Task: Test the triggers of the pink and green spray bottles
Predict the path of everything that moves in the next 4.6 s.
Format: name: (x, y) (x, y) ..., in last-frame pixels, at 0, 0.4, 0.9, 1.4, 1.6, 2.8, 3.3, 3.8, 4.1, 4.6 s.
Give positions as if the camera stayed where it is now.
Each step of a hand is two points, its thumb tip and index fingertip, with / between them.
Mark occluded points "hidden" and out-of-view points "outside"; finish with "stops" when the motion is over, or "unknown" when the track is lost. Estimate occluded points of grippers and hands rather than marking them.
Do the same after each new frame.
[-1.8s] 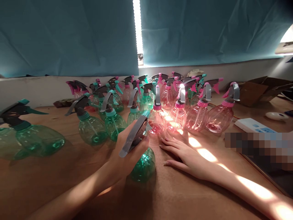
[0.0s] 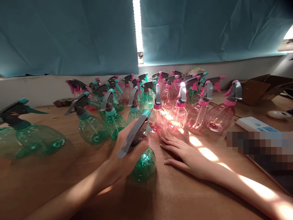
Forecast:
left hand: (148, 138)/(149, 134) (146, 141)/(139, 142) (147, 137)/(145, 139) (147, 136)/(146, 138) (147, 136)/(148, 136) (147, 137)/(148, 138) (146, 139)/(148, 140) (147, 140)/(149, 138) (147, 139)/(150, 128) (147, 139)/(150, 130)

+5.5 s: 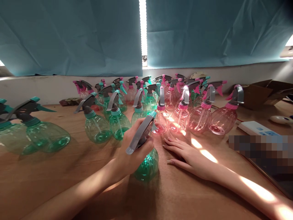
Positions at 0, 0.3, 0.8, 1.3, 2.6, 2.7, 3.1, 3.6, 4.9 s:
green spray bottle: (146, 159) (146, 159) (145, 161) (147, 159) (49, 168) (47, 164) (56, 144) (67, 137) (68, 129)
green spray bottle: (96, 123) (96, 123) (96, 123) (96, 123) (96, 123) (96, 123) (96, 123) (96, 123) (98, 166)
left hand: (152, 138)/(153, 132) (152, 138)/(153, 132) (149, 140)/(152, 136) (151, 137)/(152, 133) (45, 159)/(45, 152) (43, 156)/(43, 149) (57, 135)/(60, 130) (67, 129)/(67, 125) (92, 157)/(87, 132)
right hand: (169, 163)/(162, 146) (169, 163)/(162, 146) (169, 163)/(162, 146) (169, 164)/(162, 146) (49, 192)/(68, 153) (48, 183)/(69, 148) (84, 142)/(94, 133) (87, 136)/(101, 118) (89, 181)/(100, 153)

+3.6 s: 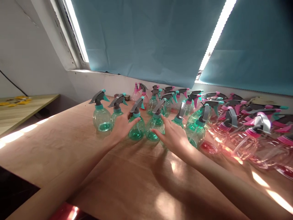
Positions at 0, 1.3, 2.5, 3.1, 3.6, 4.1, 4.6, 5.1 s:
green spray bottle: (136, 124) (138, 118) stops
green spray bottle: (155, 124) (168, 158) (229, 176) (228, 174) stops
left hand: (140, 118)/(136, 115) (179, 150)/(166, 127) (245, 158)/(248, 157) (246, 157)/(247, 151) (246, 157)/(247, 151) (245, 157)/(250, 149) stops
right hand: (154, 129)/(162, 116) (169, 168)/(170, 147) (229, 196)/(212, 161) (233, 194)/(215, 162) (233, 193)/(216, 160) stops

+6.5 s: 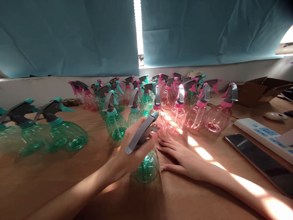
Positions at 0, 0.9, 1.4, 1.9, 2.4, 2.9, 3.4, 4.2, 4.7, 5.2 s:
right hand: (162, 171)/(155, 147) (162, 168)/(156, 146) (163, 166)/(156, 146) (163, 166)/(157, 146) (163, 166)/(157, 146) (163, 166)/(157, 147) (163, 165)/(157, 147) stops

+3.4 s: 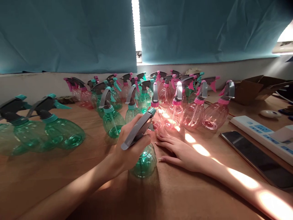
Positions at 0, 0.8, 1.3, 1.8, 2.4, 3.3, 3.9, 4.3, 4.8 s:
left hand: (148, 135)/(153, 129) (150, 135)/(148, 132) (149, 134)/(146, 133) (151, 134)/(149, 131) (149, 135)/(152, 131) (151, 135)/(148, 136) (151, 137)/(153, 131) unknown

